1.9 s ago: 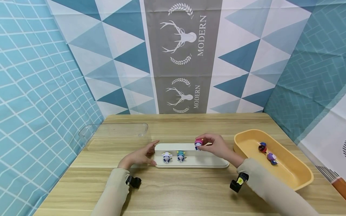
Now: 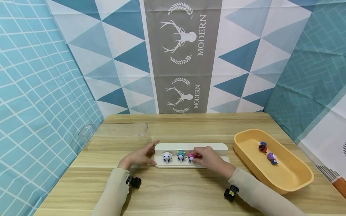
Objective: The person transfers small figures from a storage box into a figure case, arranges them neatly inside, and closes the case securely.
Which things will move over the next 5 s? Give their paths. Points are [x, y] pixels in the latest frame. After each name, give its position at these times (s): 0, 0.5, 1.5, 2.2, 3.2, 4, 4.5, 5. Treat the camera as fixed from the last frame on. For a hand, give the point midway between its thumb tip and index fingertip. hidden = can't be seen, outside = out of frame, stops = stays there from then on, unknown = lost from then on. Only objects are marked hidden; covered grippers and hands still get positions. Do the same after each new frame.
right hand: [189, 161] [190, 158] [198, 155] [210, 157] [235, 146] [253, 146] [257, 149] [257, 150]

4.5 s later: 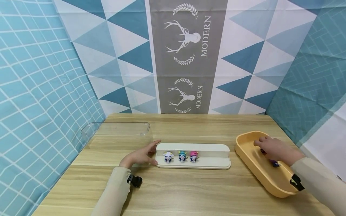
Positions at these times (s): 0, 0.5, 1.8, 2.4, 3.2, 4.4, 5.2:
small figure with black and red hat: [263, 150] [262, 150] [261, 143] [257, 137] [242, 135] [219, 144] [211, 154]
right hand: [259, 151] [259, 152] [255, 145] [255, 134] [239, 130] [214, 141] [208, 152]

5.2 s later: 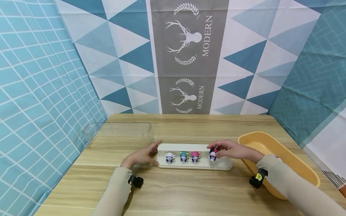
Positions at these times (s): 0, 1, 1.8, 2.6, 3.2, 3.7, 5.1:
small figure with black and red hat: [213, 155] [207, 158] stops
right hand: [209, 152] [203, 159] [201, 157] [205, 154] [216, 157] [227, 155] [266, 158]

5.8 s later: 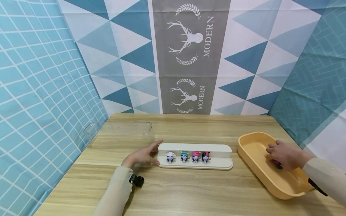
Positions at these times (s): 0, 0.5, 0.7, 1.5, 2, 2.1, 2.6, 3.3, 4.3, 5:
small figure with purple hat: [278, 164] [281, 164] [281, 164] [268, 154] [257, 144] [255, 143] [250, 139] [241, 134] [230, 141] [219, 154]
right hand: [275, 164] [279, 164] [279, 164] [267, 158] [253, 148] [251, 148] [246, 142] [237, 136] [226, 141] [215, 156]

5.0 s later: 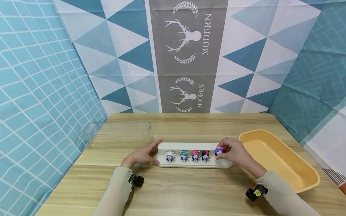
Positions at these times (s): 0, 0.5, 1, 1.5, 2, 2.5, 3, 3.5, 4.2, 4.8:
right hand: [215, 155] [211, 160] [211, 159] [210, 159] [211, 157] [214, 154] [219, 147] [223, 150] [229, 156] [229, 158]

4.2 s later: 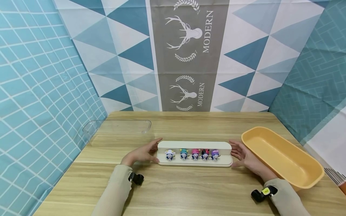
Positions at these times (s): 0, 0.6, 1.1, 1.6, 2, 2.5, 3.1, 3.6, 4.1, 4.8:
clear plastic case lid: [117, 133] [117, 133] [117, 133] [117, 133] [117, 133] [117, 133] [117, 133] [117, 133] [116, 133] [125, 124]
left hand: [157, 150] [157, 150] [157, 150] [155, 143] [144, 132] [135, 133] [127, 131] [123, 131] [123, 131] [134, 119]

